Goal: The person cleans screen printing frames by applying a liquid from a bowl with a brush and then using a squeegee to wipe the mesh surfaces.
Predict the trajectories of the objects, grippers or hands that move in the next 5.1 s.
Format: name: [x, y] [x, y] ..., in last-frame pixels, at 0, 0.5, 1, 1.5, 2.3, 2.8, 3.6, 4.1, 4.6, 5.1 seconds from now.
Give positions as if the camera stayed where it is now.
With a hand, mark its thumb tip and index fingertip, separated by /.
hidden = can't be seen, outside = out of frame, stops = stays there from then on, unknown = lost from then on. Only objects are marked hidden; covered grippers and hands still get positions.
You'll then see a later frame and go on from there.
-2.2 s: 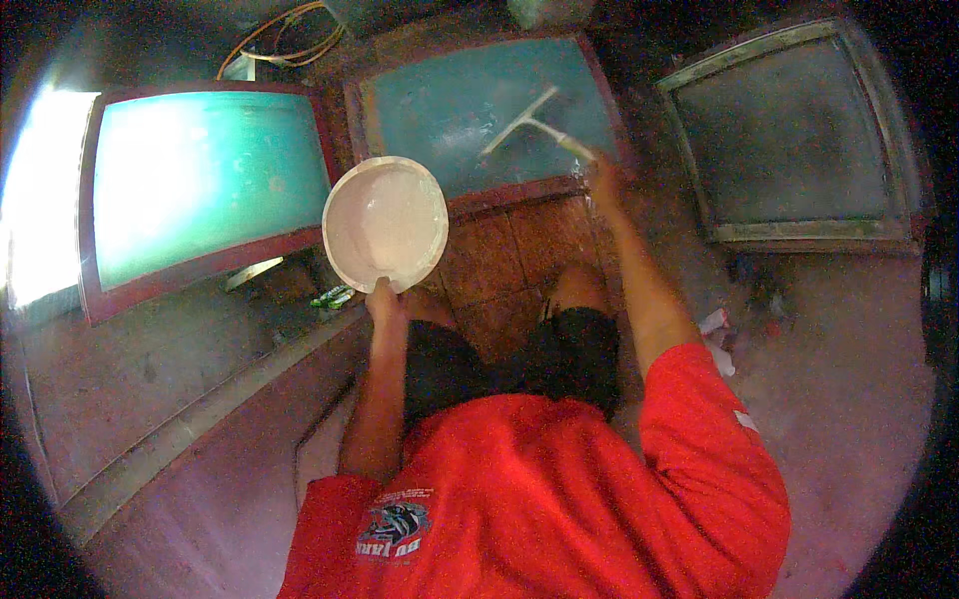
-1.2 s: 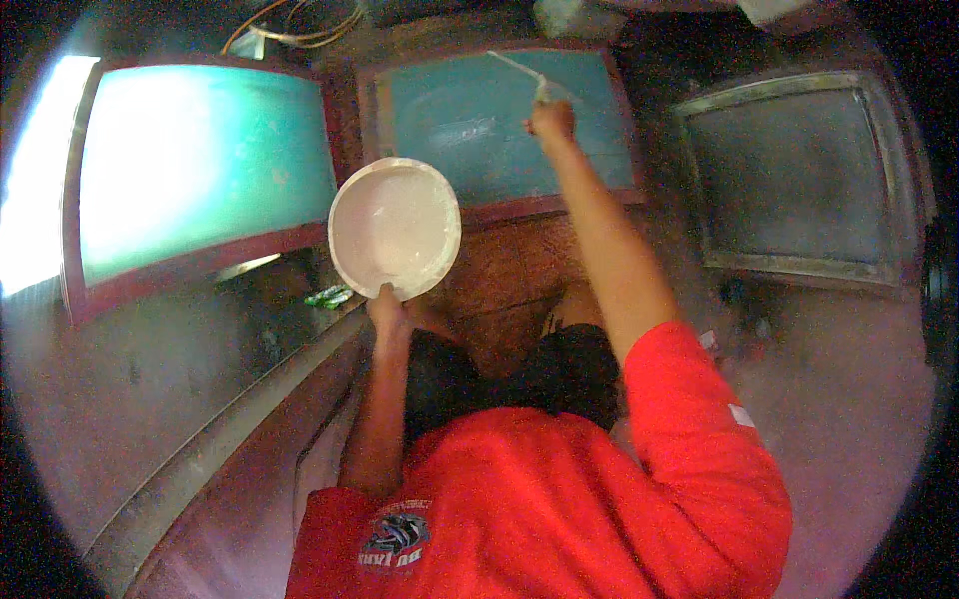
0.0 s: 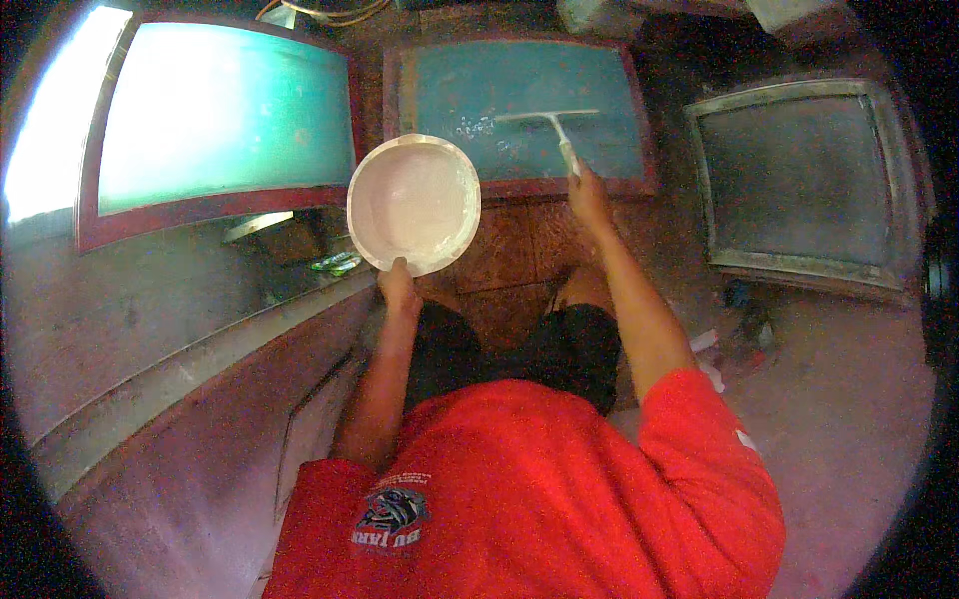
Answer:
white plastic bowl: [414, 205] [416, 208] [422, 210] [526, 214] [685, 256] [683, 256] [727, 326] stops
white squeegee: [559, 132] [511, 160] [528, 154] [711, 224] [737, 315] [740, 314] [731, 334] [722, 348] [732, 341] [739, 326]
red-framed teal screen with flower pattern: [228, 120] [228, 120] [228, 120] [228, 120] [228, 120] [228, 120] [208, 144] [221, 119] [229, 67] [229, 43]
left hand: [406, 256]/[400, 247] [397, 260]/[393, 253] [401, 260]/[399, 253] [471, 242]/[464, 240] [633, 259]/[622, 259] [632, 278]/[623, 274] [102, 170]/[79, 186] [99, 131]/[84, 145] [124, 59]/[110, 70] outside/[163, 7]
right hand: [567, 175]/[573, 163] [523, 193]/[529, 187] [540, 197]/[545, 184] [685, 282]/[692, 269] [703, 355]/[711, 350] [707, 363]/[715, 359] [711, 357]/[717, 353] [704, 364]/[708, 361] [709, 366]/[713, 361] [718, 348]/[720, 340]

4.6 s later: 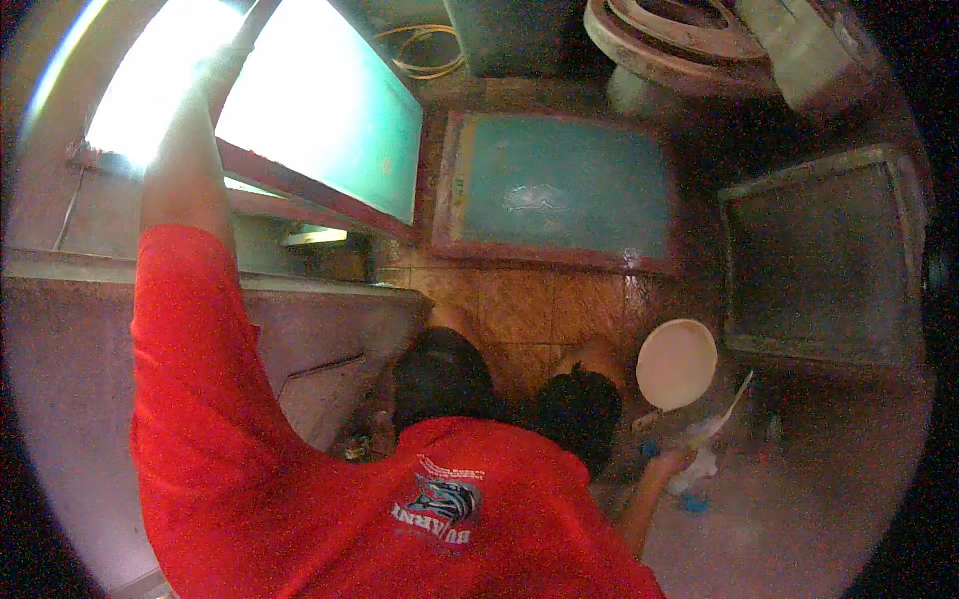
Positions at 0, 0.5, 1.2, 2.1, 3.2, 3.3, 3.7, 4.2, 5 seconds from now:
white squeegee: [721, 421] [727, 406] [753, 346] [753, 383] [735, 387] [742, 392] [725, 386] stops
red-framed teal screen with flower pattern: [327, 112] [332, 96] [422, 99] [527, 158] [529, 183] [543, 190] [534, 188] [544, 190] [541, 172]
left hand: [246, 77]/[231, 78] [295, 48]/[285, 50] [324, 46]/[329, 59] [419, 143]/[431, 153] [409, 186]/[405, 196] [424, 189]/[418, 196] [415, 219]/[412, 219] [426, 203]/[428, 214] [607, 291]/[594, 267]
right hand: [694, 442]/[700, 439] [703, 425]/[708, 419] [721, 372]/[729, 367] [722, 412]/[729, 411] [712, 427]/[715, 424] [713, 431]/[716, 428] [699, 423]/[701, 420] stops

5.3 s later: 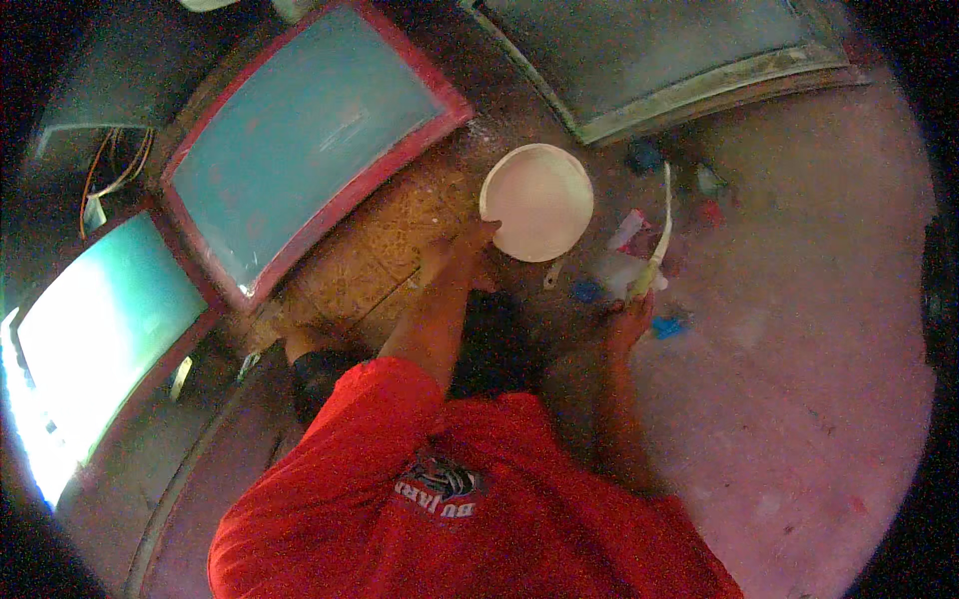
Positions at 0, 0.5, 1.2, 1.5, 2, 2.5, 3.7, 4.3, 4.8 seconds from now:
white plastic bowl: [536, 202] [535, 196] [352, 170] [310, 183] [270, 211] [299, 224] [282, 228] [277, 225] [266, 232]
white squeegee: [661, 247] [662, 244] [626, 218] [619, 229] [591, 235] [340, 158] [313, 166] [334, 168] [266, 162]
left hand: [500, 224]/[485, 221] [496, 227]/[491, 232] [337, 218]/[346, 219] [290, 225]/[293, 220] [276, 238]/[273, 232] [297, 246]/[294, 231] [285, 248]/[285, 237] [282, 246]/[284, 234] [275, 251]/[279, 239]
right hand: [638, 297]/[643, 285] [639, 307]/[648, 295] [611, 292]/[619, 273] [600, 292]/[606, 274] [586, 318]/[603, 294] [446, 198]/[429, 166] [401, 177]/[377, 152] [428, 195]/[406, 168] [353, 175]/[335, 153]

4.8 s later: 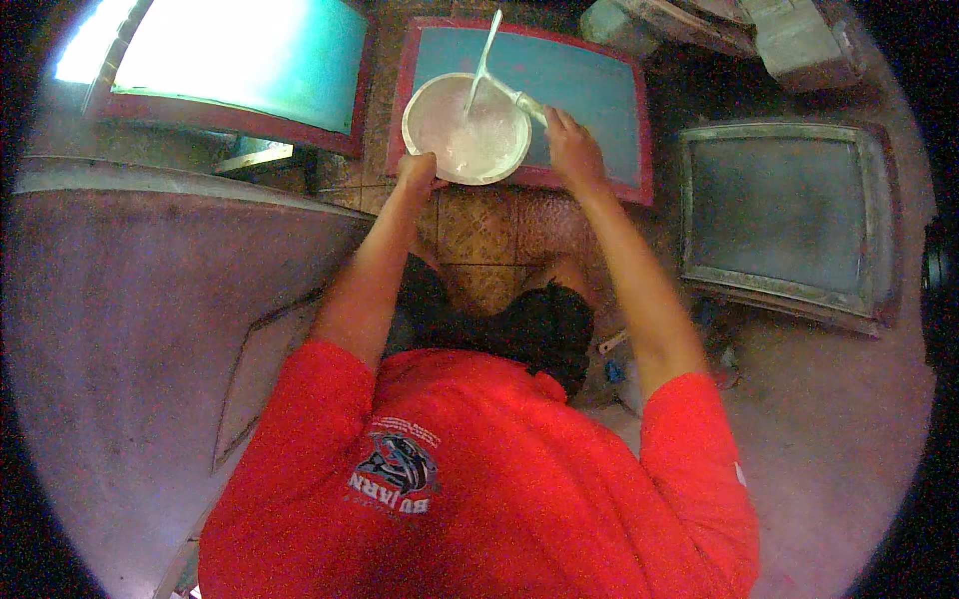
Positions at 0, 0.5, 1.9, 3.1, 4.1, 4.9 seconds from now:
white plastic bowl: [466, 129] [466, 123] [433, 119] [404, 107] [398, 108] [381, 131]
white squeegee: [499, 85] [513, 112] [570, 91] [617, 173] [605, 169] [535, 182]
left hand: [434, 158]/[433, 154] [433, 151]/[433, 148] [407, 151]/[405, 148] [380, 134]/[374, 141] [370, 140]/[360, 148] [365, 175]/[358, 178]
right hand: [555, 135]/[553, 113] [572, 166]/[566, 139] [602, 154]/[606, 136] [628, 230]/[632, 222] [621, 224]/[624, 213] [558, 242]/[567, 221]

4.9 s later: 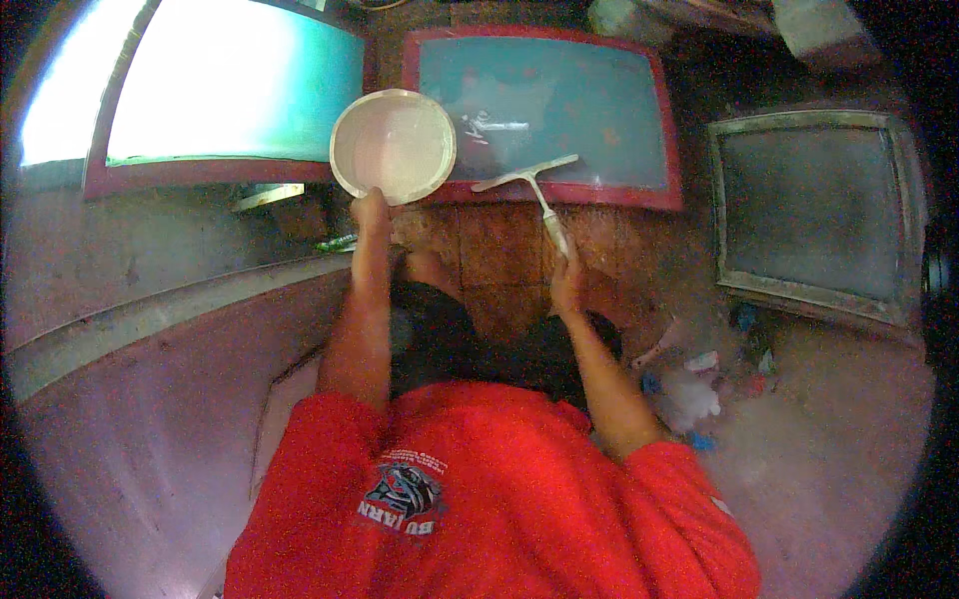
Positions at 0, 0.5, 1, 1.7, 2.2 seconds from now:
white plastic bowl: [393, 147] [408, 180] [420, 271] [481, 420] [482, 464]
white squeegee: [539, 196] [531, 172] [537, 177] [610, 352] [588, 402]
left hand: [378, 190]/[373, 190] [397, 230]/[396, 233] [414, 322]/[408, 315] [473, 463]/[466, 450] [475, 502]/[467, 488]
right hand: [560, 255]/[570, 234] [543, 231]/[553, 214] [548, 227]/[558, 211] [637, 379]/[640, 361] [634, 414]/[630, 399]

